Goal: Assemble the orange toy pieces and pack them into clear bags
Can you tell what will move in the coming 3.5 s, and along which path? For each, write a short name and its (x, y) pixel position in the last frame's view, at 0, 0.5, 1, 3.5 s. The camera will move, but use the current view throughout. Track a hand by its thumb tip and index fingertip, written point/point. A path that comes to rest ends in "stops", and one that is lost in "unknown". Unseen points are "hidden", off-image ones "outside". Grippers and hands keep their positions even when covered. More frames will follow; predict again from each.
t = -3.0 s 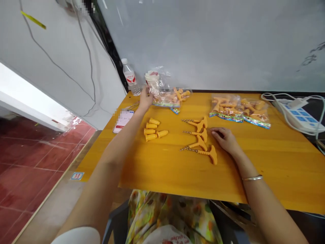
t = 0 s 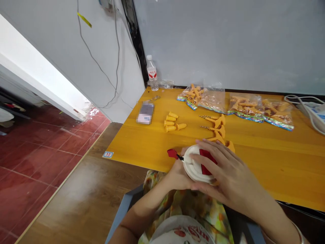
white travel cup with red lid flap: (200, 165) (198, 153) stops
left hand: (208, 189)/(203, 156) (179, 168)/(175, 143) (148, 127)/(145, 119) (146, 104)/(147, 107)
right hand: (196, 180)/(191, 158) (206, 168)/(205, 146) unknown

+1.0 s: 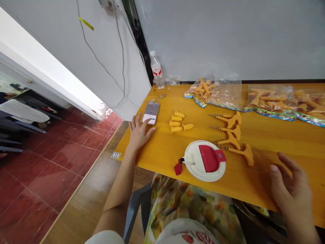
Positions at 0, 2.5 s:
left hand: (153, 128)/(150, 120) (150, 104)/(153, 106)

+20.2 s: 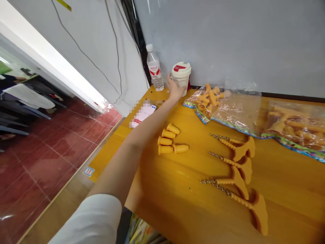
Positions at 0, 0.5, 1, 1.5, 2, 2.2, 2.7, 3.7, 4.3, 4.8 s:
orange T-handle corkscrew: (252, 207) (252, 207) (252, 207) (252, 207) (244, 200) (233, 212) (232, 152) (216, 184) (219, 190) (213, 176)
orange plastic sheath cap: (181, 148) (181, 148) (181, 148) (181, 148) (181, 148) (181, 148) (196, 149) (193, 170) (190, 175) (188, 166)
left hand: (183, 82)/(171, 74) (163, 176)/(153, 168) (153, 191)/(142, 190) (157, 192)/(161, 185) (165, 171)/(170, 157) (177, 159)/(177, 147) (199, 158)/(195, 150) (203, 179)/(199, 173) (203, 187)/(203, 182) (199, 177)/(201, 172)

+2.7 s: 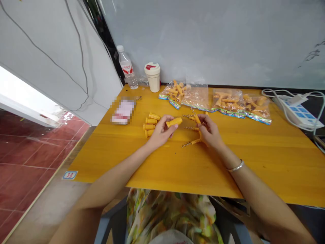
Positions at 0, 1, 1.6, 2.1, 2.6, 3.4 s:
orange T-handle corkscrew: (197, 119) (191, 140) (192, 142) (188, 136) (191, 140) (187, 141)
orange plastic sheath cap: (174, 122) (175, 138) (174, 141) (171, 137) (174, 140) (174, 140)
left hand: (177, 123)/(173, 121) (182, 137)/(179, 136) (183, 143)/(183, 140) (179, 138)/(180, 134) (181, 140)/(181, 137) (178, 139)/(177, 138)
right hand: (200, 124)/(197, 117) (193, 143)/(186, 137) (193, 147)/(185, 137) (193, 136)/(186, 130) (189, 142)/(189, 138) (198, 132)/(196, 131)

